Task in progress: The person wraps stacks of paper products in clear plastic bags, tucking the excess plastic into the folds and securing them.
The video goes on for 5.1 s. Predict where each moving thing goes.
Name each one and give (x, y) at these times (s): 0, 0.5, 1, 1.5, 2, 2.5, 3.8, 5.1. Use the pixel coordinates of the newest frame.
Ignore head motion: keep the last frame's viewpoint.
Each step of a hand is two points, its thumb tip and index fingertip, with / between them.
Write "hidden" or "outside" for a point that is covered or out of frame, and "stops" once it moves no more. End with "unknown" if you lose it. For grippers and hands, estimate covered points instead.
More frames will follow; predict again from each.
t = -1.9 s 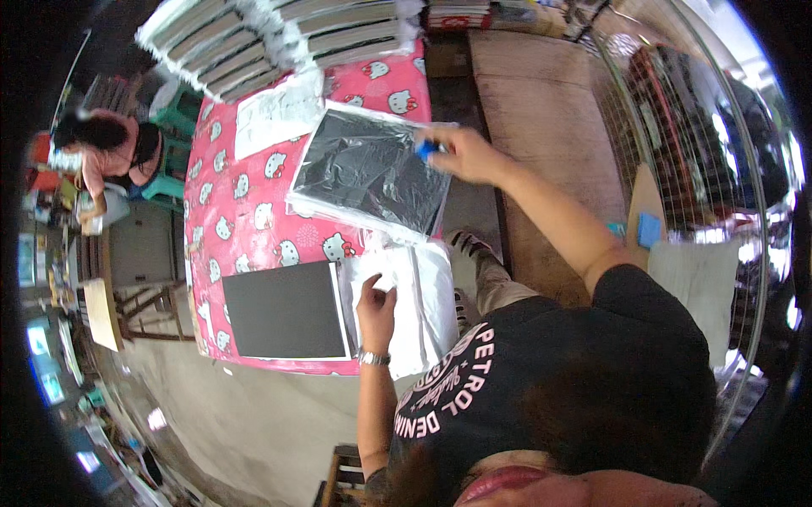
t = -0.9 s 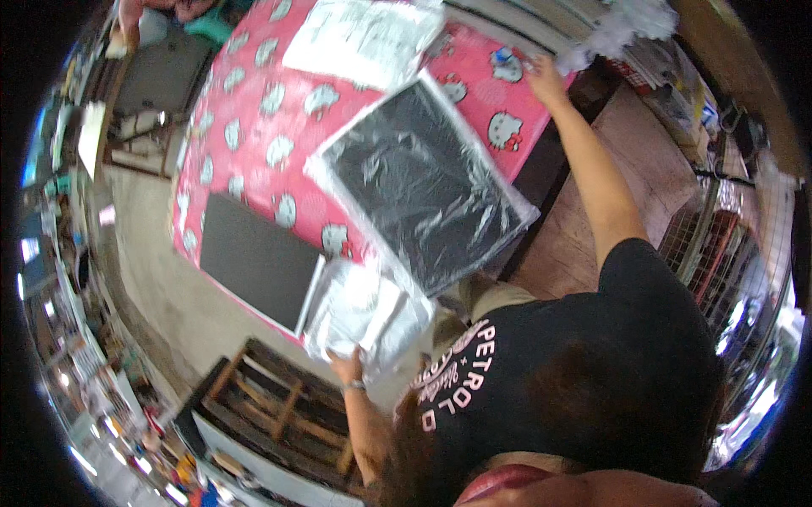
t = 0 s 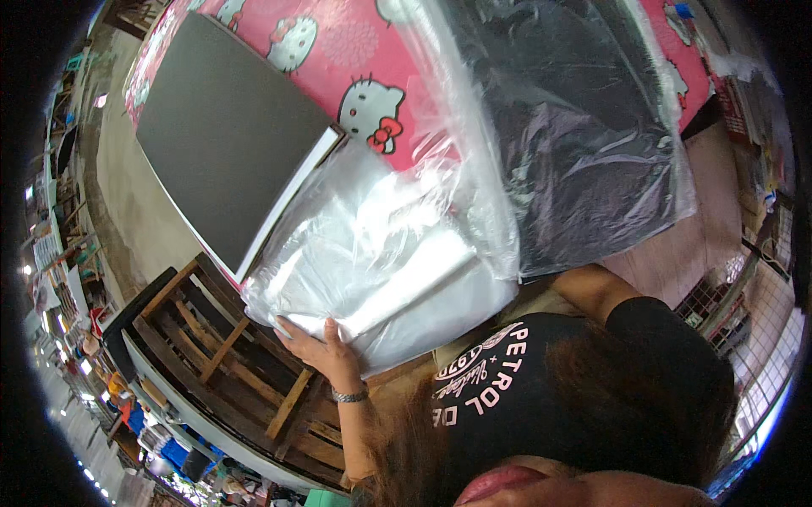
stack of black and white sheets with plastic covers: (571, 127) (571, 127) (571, 127) (569, 104) (641, 228) (620, 166) (472, 197) (597, 389)
clear plastic bags: hidden hidden hidden hidden hidden (530, 260) (500, 290) (432, 353)
left hand: (328, 317)/(278, 319) outside outside (468, 361)/(498, 312) (593, 254)/(588, 219) (543, 287)/(529, 260) (493, 297)/(484, 281) (428, 373)/(413, 366)
right hand: (487, 249)/(486, 221) (487, 236)/(486, 202) (539, 221)/(534, 198) (641, 137)/(624, 110) (676, 246)/(658, 228) (683, 196)/(663, 177) (552, 224)/(540, 200) (643, 388)/(611, 385)

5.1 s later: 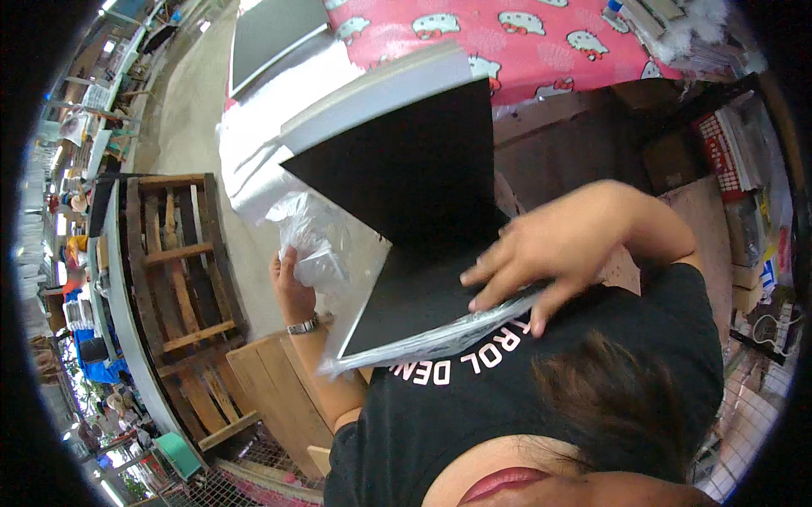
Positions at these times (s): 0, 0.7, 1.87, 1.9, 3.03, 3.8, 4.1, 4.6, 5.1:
stack of black and white sheets with plastic covers: (431, 228) (419, 220) (416, 243) (415, 247) (422, 215) stops
clear plastic bags: (315, 241) (339, 227) (298, 251) (297, 249) (414, 156) (433, 153) (392, 218) (385, 207) (370, 209)
left hand: (300, 256)/(293, 244) (309, 230)/(317, 222) (270, 262)/(278, 256) (267, 261)/(276, 255) (298, 224)/(303, 213) (347, 208)/(338, 181) (368, 208)/(352, 172) (360, 188)/(354, 181) (339, 199)/(322, 192)
right hand: (542, 327)/(483, 302) (495, 334)/(445, 348) (388, 368)/(355, 352) (381, 364)/(352, 340) (511, 78)/(501, 68) (388, 223)/(381, 187) (385, 200)/(365, 195) (388, 175)/(387, 168) (380, 161)/(372, 152)

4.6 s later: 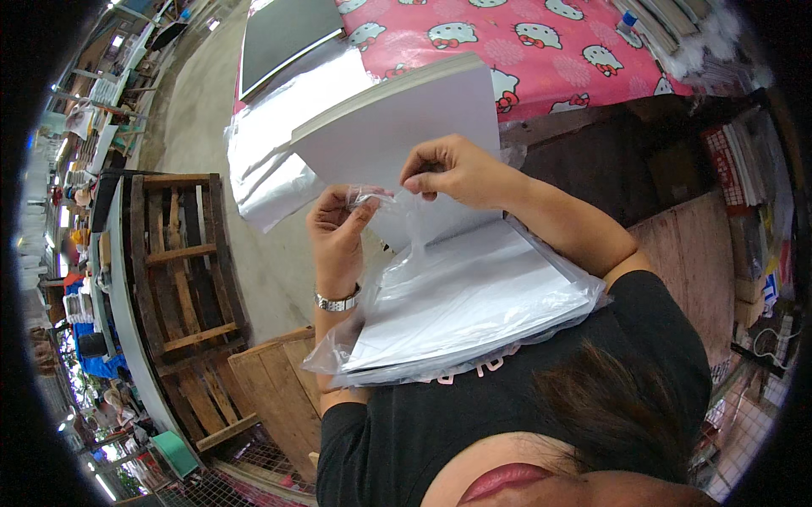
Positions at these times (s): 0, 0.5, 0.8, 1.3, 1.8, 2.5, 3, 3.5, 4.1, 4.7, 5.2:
clear plastic bags: (400, 222) (384, 224) (414, 232) (426, 228) (400, 261) (401, 230) (466, 195) (415, 140) (457, 255) (464, 302) (464, 302)
left hand: (375, 201)/(369, 194) (354, 212)/(336, 205) (368, 206)/(353, 185) (386, 204)/(375, 182) (327, 233)/(338, 221) (328, 290)/(340, 261) (349, 272)/(365, 255) (311, 193)/(288, 154) (379, 259)/(383, 257) (304, 205)/(292, 199) (250, 129)/(249, 127)
right hand: (405, 189)/(403, 181) (397, 175)/(388, 165) (401, 176)/(400, 176) (390, 170)/(391, 176) (452, 238)/(453, 250) (504, 197)/(484, 188) (537, 130)/(509, 99) (514, 119)/(489, 76) (524, 207)/(516, 204) (488, 229)/(481, 223) (424, 101)/(427, 59)

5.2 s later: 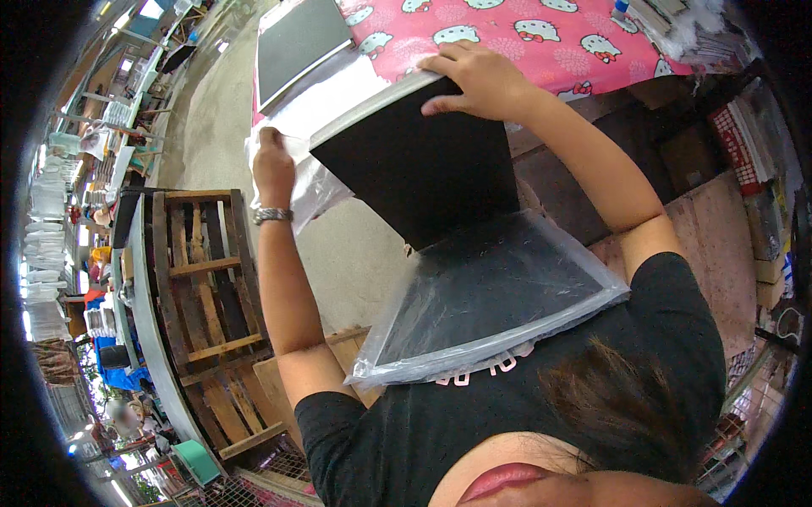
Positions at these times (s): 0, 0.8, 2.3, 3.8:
stack of black and white sheets with plastic covers: (459, 226) (469, 248) stops
clear plastic bags: (289, 158) (398, 232) (434, 197) (437, 240)
left hand: (268, 140)/(267, 138) (324, 225)/(319, 202) (389, 161)/(385, 161) (314, 280)/(331, 270)
right hand: (431, 100)/(430, 61) (444, 207)/(443, 213) (425, 153)/(429, 149) (502, 179)/(498, 194)

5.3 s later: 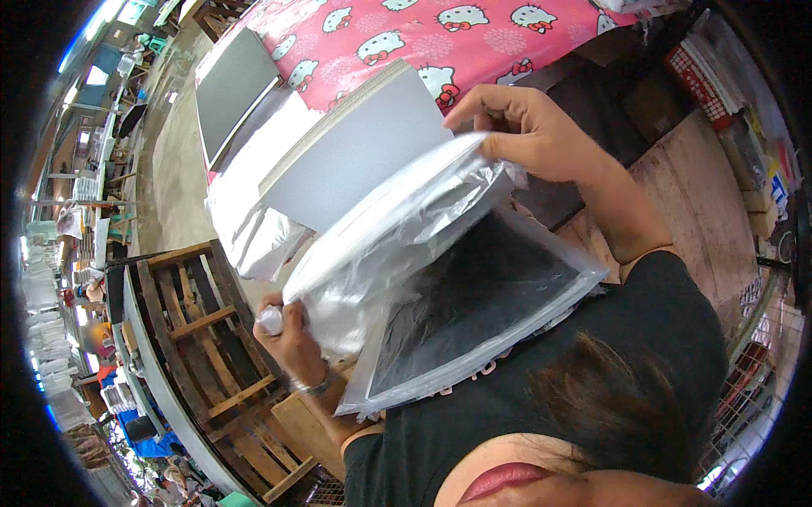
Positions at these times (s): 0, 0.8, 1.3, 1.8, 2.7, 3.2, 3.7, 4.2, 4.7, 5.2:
stack of black and white sheets with plastic covers: (425, 234) (424, 241) (416, 246) (416, 246) (416, 246) (416, 246) (425, 246) (410, 232) (431, 238) (417, 257)
clear plastic bags: (393, 234) (412, 285) (352, 259) (356, 255) (360, 289) (392, 243) (346, 179) (419, 243) (381, 298) (341, 286)
left hand: (296, 298)/(285, 284) (272, 316)/(267, 311) (357, 255)/(337, 224) (342, 245)/(330, 241) (278, 336)/(287, 308) (304, 308)/(319, 275) (272, 224)/(253, 208) (323, 299)/(322, 302) (384, 273)/(383, 269) (350, 297)/(328, 255)
right hand: (482, 154)/(451, 126) (481, 240)/(471, 243) (373, 241)/(328, 199) (336, 203)/(345, 201) (449, 215)/(449, 218) (474, 146)/(441, 137) (429, 94)/(393, 58) (498, 171)/(472, 154) (493, 196)/(489, 193) (390, 270)/(349, 233)

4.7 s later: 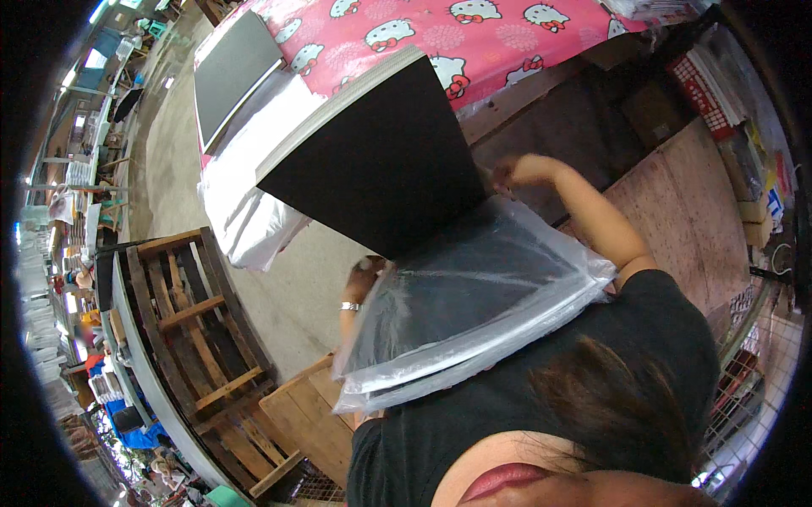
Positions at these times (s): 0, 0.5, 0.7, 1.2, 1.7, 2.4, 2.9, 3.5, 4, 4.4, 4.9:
stack of black and white sheets with plastic covers: (434, 228) (442, 236) (442, 236) (442, 236) (442, 236) (442, 236) (442, 236) (442, 236) (442, 236) (439, 223) (451, 217)
clear plastic bags: (374, 285) (351, 262) (352, 216) (377, 210) (377, 208) (386, 202) (370, 218) (368, 270) (423, 206) (364, 164) (405, 218)
left hand: (381, 260)/(379, 256) (359, 276)/(343, 226) (329, 211)/(306, 167) (339, 204)/(332, 177) (338, 192)/(330, 175) (340, 187)/(333, 184) (287, 250)/(306, 237) (318, 296)/(312, 282) (347, 294)/(345, 265) (275, 217)/(266, 198) (299, 290)/(290, 277)
right hand: (500, 193)/(495, 190) (398, 253)/(359, 209) (366, 205)/(376, 182) (386, 161)/(373, 149) (375, 151)/(379, 142) (359, 126)/(368, 139) (388, 149)/(377, 159) (473, 208)/(455, 201) (471, 116)/(446, 106) (468, 96)/(435, 54) (515, 164)/(496, 144)

